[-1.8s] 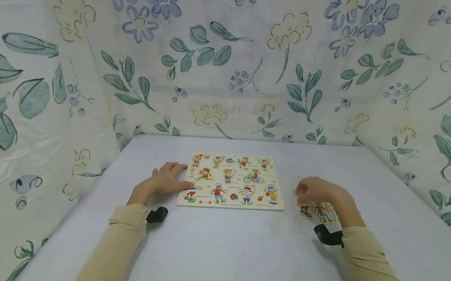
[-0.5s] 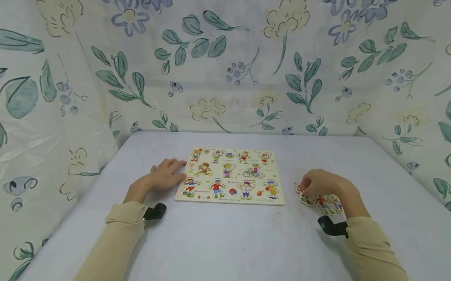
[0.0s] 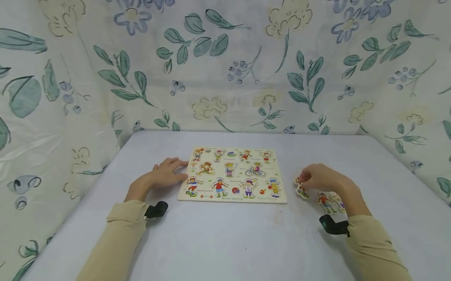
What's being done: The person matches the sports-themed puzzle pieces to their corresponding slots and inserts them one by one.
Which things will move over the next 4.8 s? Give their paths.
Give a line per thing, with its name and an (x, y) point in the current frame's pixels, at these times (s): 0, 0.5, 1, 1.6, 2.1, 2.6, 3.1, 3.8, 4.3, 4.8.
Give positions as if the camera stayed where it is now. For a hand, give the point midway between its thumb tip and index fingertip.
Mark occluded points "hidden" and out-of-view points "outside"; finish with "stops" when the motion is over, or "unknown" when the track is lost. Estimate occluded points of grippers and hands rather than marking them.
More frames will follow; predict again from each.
skateboarding child puzzle piece: (301, 189) (295, 182) (282, 180) (275, 182) (259, 179) (242, 180) (231, 181) (208, 186) (197, 190) (196, 191)
right hand: (287, 186) (281, 179) (271, 177) (263, 178) (248, 177) (230, 178) (218, 179) (197, 184) (187, 185) (185, 187)

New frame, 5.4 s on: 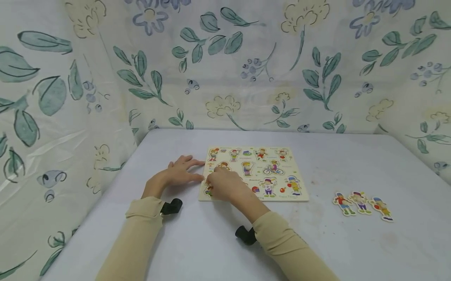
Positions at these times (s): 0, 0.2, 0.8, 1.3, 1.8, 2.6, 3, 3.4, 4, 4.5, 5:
red-shirted skater puzzle piece: (343, 204) (343, 204) (343, 204) (343, 204) (343, 204) (343, 204) (343, 204) (343, 204) (343, 204) (342, 202) (337, 196)
right hand: (200, 186) (200, 187) (198, 184) (202, 177) (232, 179) (277, 182) (293, 183) (309, 192) (322, 200) (321, 198) (319, 191)

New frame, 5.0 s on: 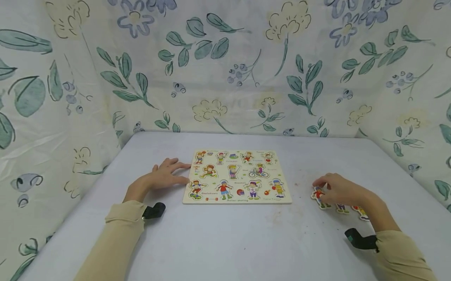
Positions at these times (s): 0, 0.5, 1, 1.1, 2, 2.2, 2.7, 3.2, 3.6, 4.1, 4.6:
red-shirted skater puzzle piece: (319, 197) (315, 192) (311, 185) (310, 184) (307, 182) (307, 182) (305, 182) (301, 180) (293, 177) (282, 175) (263, 171)
right hand: (303, 193) (299, 189) (296, 181) (296, 182) (294, 183) (294, 183) (292, 182) (288, 179) (280, 177) (269, 174) (249, 170)

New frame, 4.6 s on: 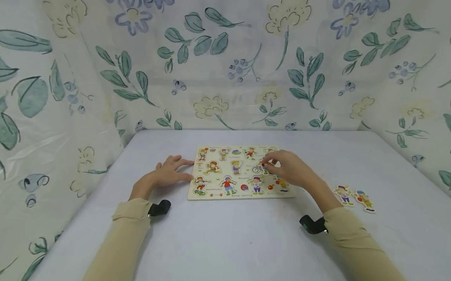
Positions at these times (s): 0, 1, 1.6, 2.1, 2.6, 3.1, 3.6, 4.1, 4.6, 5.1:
red-shirted skater puzzle piece: (266, 166) (238, 165) (226, 178) (227, 184) stops
right hand: (252, 166) (226, 163) (215, 175) (215, 181) (214, 184) (214, 184) (214, 184) (216, 185) (219, 180) (227, 177)

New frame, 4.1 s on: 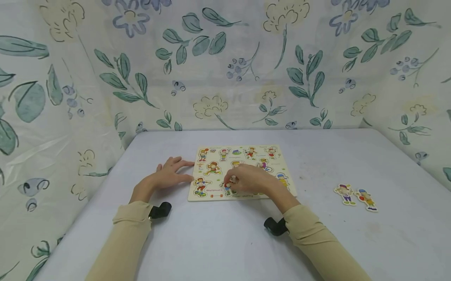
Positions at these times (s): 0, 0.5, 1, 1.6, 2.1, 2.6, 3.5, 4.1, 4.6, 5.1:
purple-capped child puzzle piece: (345, 194) (345, 194) (345, 194) (345, 194) (345, 194) (345, 194) (344, 195) (339, 192) (337, 186) (326, 184)
right hand: (216, 185) (219, 180) (227, 178) (254, 175) (284, 176) (306, 176) (324, 189) (323, 189) (321, 183) (312, 180)

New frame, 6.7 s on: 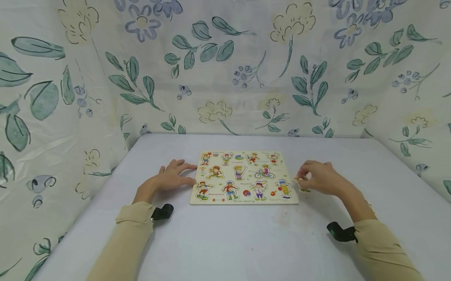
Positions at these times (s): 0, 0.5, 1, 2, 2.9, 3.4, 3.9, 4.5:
purple-capped child puzzle piece: (302, 183) (296, 182) (285, 182) (263, 187) (259, 189) stops
right hand: (288, 182) (281, 181) (271, 182) (250, 187) (246, 188) stops

